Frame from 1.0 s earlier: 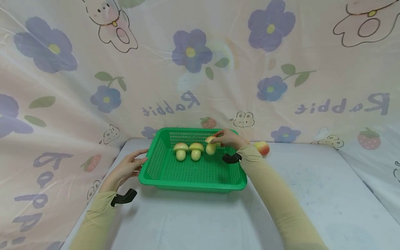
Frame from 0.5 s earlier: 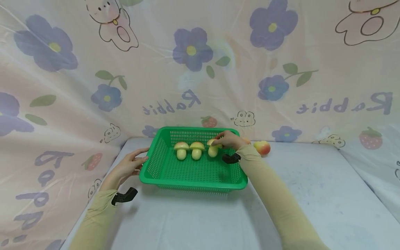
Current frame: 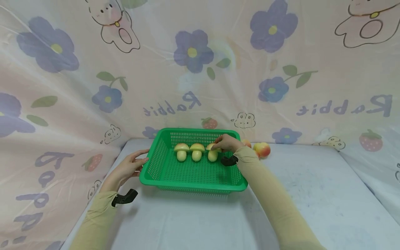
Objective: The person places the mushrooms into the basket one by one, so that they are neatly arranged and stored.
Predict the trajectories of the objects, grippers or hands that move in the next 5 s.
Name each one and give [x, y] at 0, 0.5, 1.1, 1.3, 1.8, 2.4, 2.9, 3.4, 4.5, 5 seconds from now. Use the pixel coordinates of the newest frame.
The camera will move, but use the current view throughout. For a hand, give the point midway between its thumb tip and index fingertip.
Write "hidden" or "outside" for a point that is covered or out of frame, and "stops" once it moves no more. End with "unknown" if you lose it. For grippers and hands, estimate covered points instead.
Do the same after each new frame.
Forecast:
right hand: [214, 146] [214, 147] [215, 147] [214, 147] [217, 141] [243, 130] [259, 136] [267, 151] [261, 160] [260, 159]

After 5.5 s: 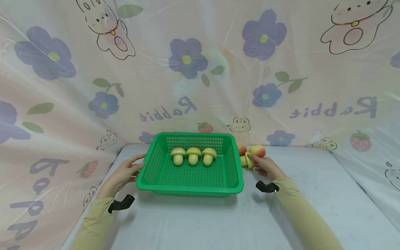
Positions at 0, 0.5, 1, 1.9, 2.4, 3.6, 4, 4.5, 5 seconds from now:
yellow toy mushroom with reddish cap: [248, 160] [247, 160] [248, 162] [252, 165] [255, 163] [234, 138] [216, 142] [195, 151] [181, 161]
right hand: [253, 160] [253, 160] [253, 162] [258, 162] [261, 159] [238, 133] [219, 137] [197, 145] [182, 156]

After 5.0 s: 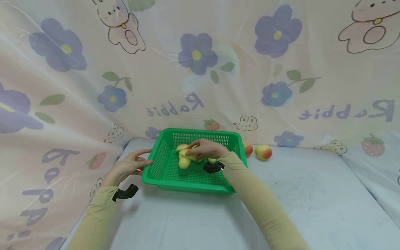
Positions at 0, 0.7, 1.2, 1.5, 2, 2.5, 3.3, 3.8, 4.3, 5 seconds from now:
yellow toy mushroom with reddish cap: [186, 158] [180, 167] [177, 168] [173, 169] stops
right hand: [188, 153] [180, 163] [179, 166] [178, 165] [177, 164] [183, 151] [227, 133] [254, 136] [273, 145] [281, 153]

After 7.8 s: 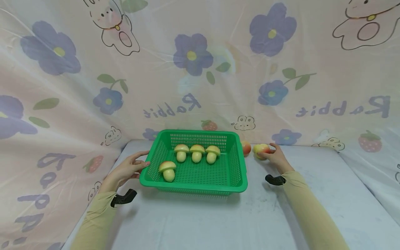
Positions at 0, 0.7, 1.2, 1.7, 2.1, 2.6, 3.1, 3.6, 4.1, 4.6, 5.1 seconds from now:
yellow toy mushroom with reddish cap: [261, 151] [263, 153] [267, 154] [268, 157] [268, 158] [268, 159] [269, 159] [275, 155] [271, 153] [263, 150] [248, 145]
right hand: [269, 148] [268, 151] [273, 152] [274, 155] [273, 156] [274, 157] [276, 157] [282, 153] [278, 150] [270, 147] [253, 142]

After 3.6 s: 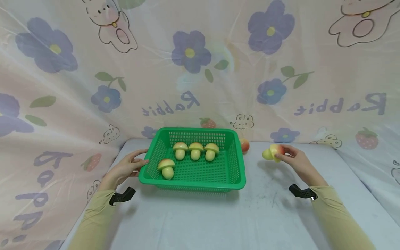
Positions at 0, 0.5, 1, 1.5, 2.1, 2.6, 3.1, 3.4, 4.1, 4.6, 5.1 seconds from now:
yellow toy mushroom with reddish cap: [273, 153] [269, 151] [261, 148] [247, 143] [231, 143] [214, 145] [198, 151] [193, 159] [188, 168] stops
right hand: [280, 151] [277, 148] [268, 145] [252, 140] [235, 139] [217, 141] [202, 147] [195, 154] [189, 163] stops

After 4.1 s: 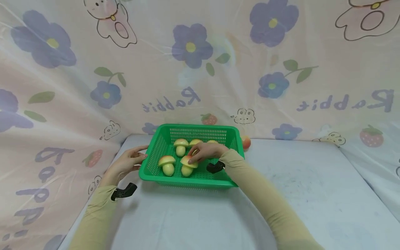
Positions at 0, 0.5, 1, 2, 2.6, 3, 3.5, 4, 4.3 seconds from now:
right hand: [190, 161] [188, 163] [187, 160] [188, 159] [187, 157] [189, 153] [196, 143] [210, 129] [224, 123]

